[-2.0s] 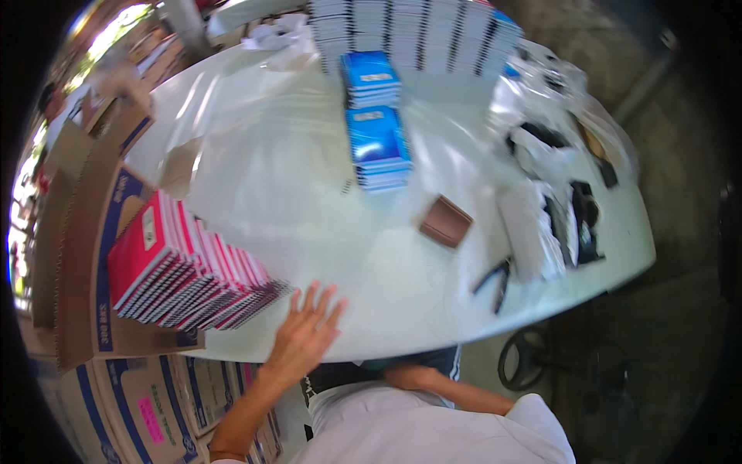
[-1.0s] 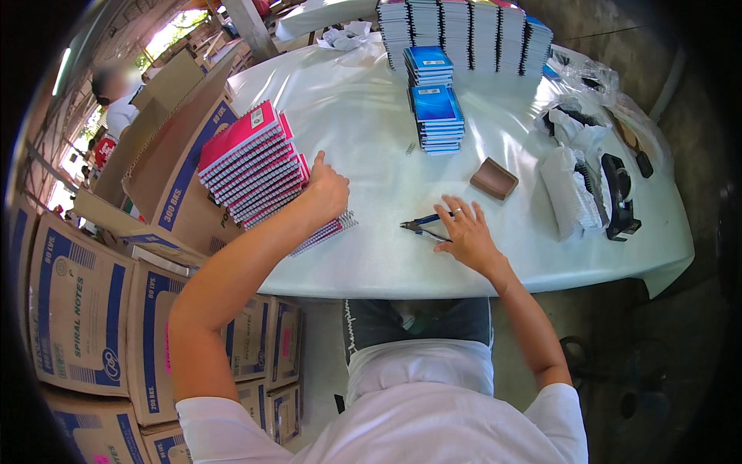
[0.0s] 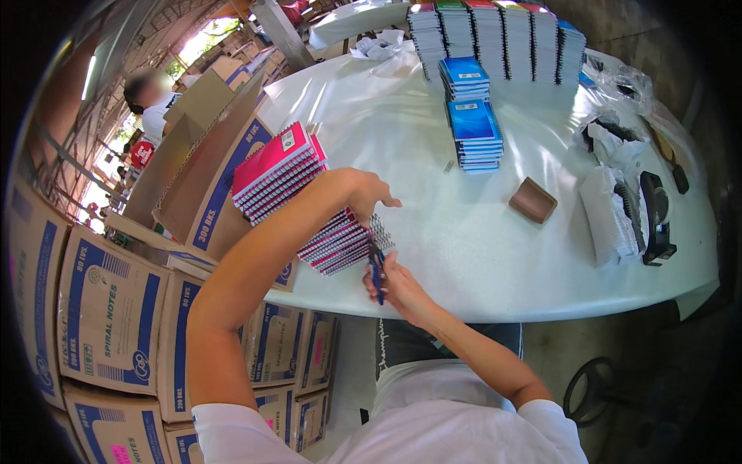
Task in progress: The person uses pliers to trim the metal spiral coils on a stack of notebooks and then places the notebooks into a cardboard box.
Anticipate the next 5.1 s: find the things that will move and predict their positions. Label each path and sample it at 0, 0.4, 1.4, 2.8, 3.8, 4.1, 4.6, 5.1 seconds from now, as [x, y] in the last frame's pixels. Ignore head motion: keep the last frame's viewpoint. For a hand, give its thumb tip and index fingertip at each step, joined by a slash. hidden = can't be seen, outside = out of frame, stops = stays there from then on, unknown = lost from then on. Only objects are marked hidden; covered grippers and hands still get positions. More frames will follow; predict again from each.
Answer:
blue-handled cutting pliers: [377, 267] [354, 254] [352, 260] [359, 256] [368, 259] [370, 257] [369, 263] [368, 266]
left hand: [356, 223]/[394, 208] [356, 213]/[403, 212] [364, 218]/[407, 218] [369, 225]/[390, 224] [373, 229]/[393, 227] [372, 232]/[390, 232] [374, 235]/[388, 231] [375, 236]/[379, 233]
right hand: [388, 251]/[366, 271] [375, 233]/[340, 265] [373, 241]/[342, 273] [379, 245]/[350, 277] [387, 243]/[354, 272] [389, 242]/[359, 272] [386, 247]/[356, 277] [385, 251]/[356, 280]

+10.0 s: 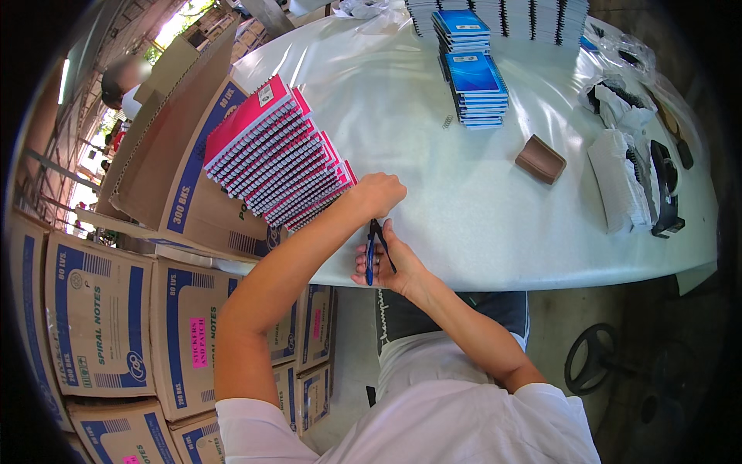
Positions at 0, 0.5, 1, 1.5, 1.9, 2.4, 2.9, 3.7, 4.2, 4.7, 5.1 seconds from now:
blue-handled cutting pliers: [374, 242] [394, 245] [503, 197] [503, 197] [503, 197] [503, 197] [486, 192] [390, 203] [371, 197] [370, 197] [372, 212]
left hand: [378, 206]/[384, 201] [383, 217]/[389, 211] [403, 221]/[397, 184] [354, 284]/[344, 257] [326, 267]/[292, 250] [327, 269]/[300, 255] [349, 242]/[303, 226] [354, 229]/[291, 220] stops
right hand: [388, 219]/[359, 249] [396, 223]/[387, 259] [405, 248]/[411, 186] [409, 225]/[411, 215] [605, 67]/[611, 66] [639, 85]/[645, 85] [486, 209]/[496, 189] [417, 203]/[387, 191] [397, 189]/[368, 202] [397, 189]/[371, 199] [401, 202]/[389, 195]

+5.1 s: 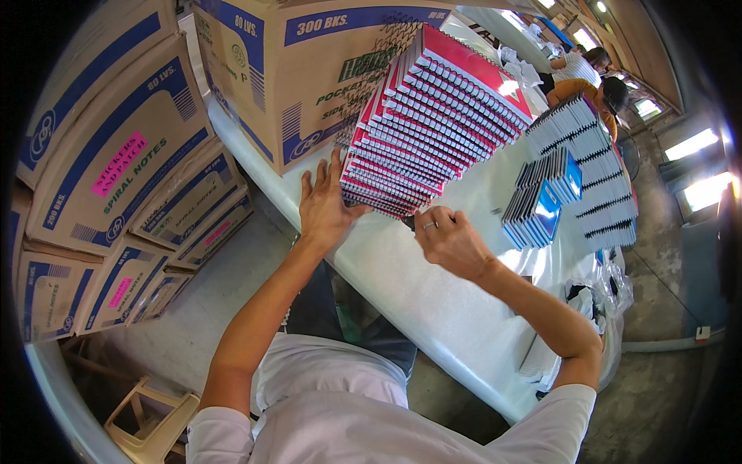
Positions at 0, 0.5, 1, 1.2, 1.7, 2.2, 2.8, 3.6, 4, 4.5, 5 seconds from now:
blue-handled cutting pliers: [414, 222] [420, 219] [426, 217] [413, 221] [430, 216] [425, 218] [423, 218] [435, 216] [434, 216] [433, 215] [428, 216]
left hand: [368, 210]/[331, 149] [374, 208]/[332, 146] [373, 208]/[335, 149] [372, 208]/[332, 148] [382, 205]/[333, 145] stops
right hand: [433, 234]/[430, 221] [443, 231]/[422, 212] [441, 230]/[424, 212] [434, 241]/[434, 222] [457, 223]/[430, 211] [451, 229]/[436, 209] [444, 235]/[441, 218] [459, 226]/[436, 215] [453, 232]/[439, 218] [453, 231]/[439, 218] [449, 230]/[444, 207]

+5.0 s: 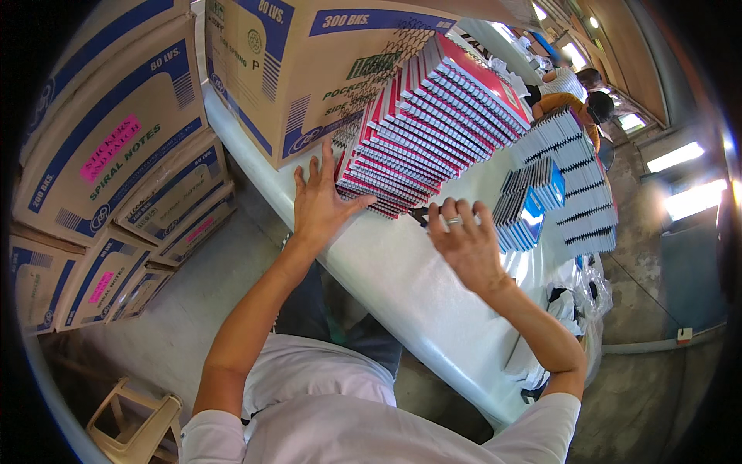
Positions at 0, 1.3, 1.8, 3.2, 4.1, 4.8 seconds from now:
blue-handled cutting pliers: [424, 216] [437, 209] [422, 214] [442, 204] stops
left hand: [374, 201]/[325, 140] [381, 194]/[328, 138] [370, 194]/[320, 137] [524, 108]/[502, 96] stops
right hand: [442, 230]/[439, 208] [459, 223]/[437, 208] [443, 236]/[448, 223] [462, 211]/[445, 197] [455, 224]/[453, 203] [460, 225]/[459, 206]

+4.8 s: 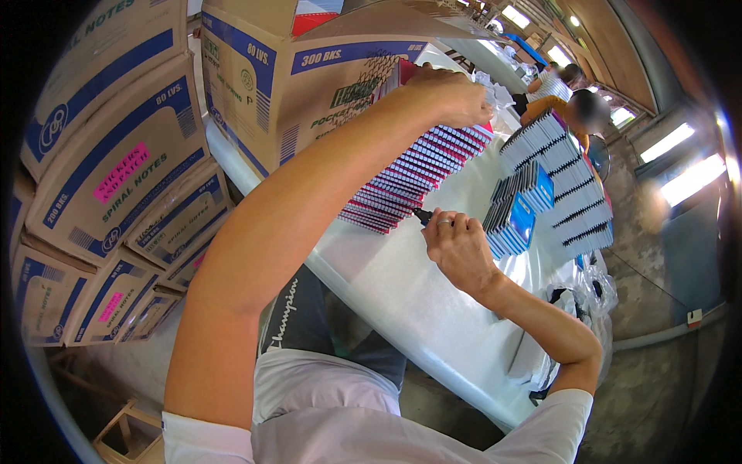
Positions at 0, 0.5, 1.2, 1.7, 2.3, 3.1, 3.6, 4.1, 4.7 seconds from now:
blue-handled cutting pliers: [427, 217] [438, 209] [439, 205] [439, 199] [434, 203] [441, 205] [446, 198] stops
right hand: [448, 235]/[446, 217] [462, 217]/[448, 205] [462, 210]/[445, 201] [461, 208]/[438, 190] [454, 215]/[450, 197] [467, 214]/[456, 195] [470, 211]/[453, 200] [470, 208]/[460, 189] [473, 216]/[471, 206]

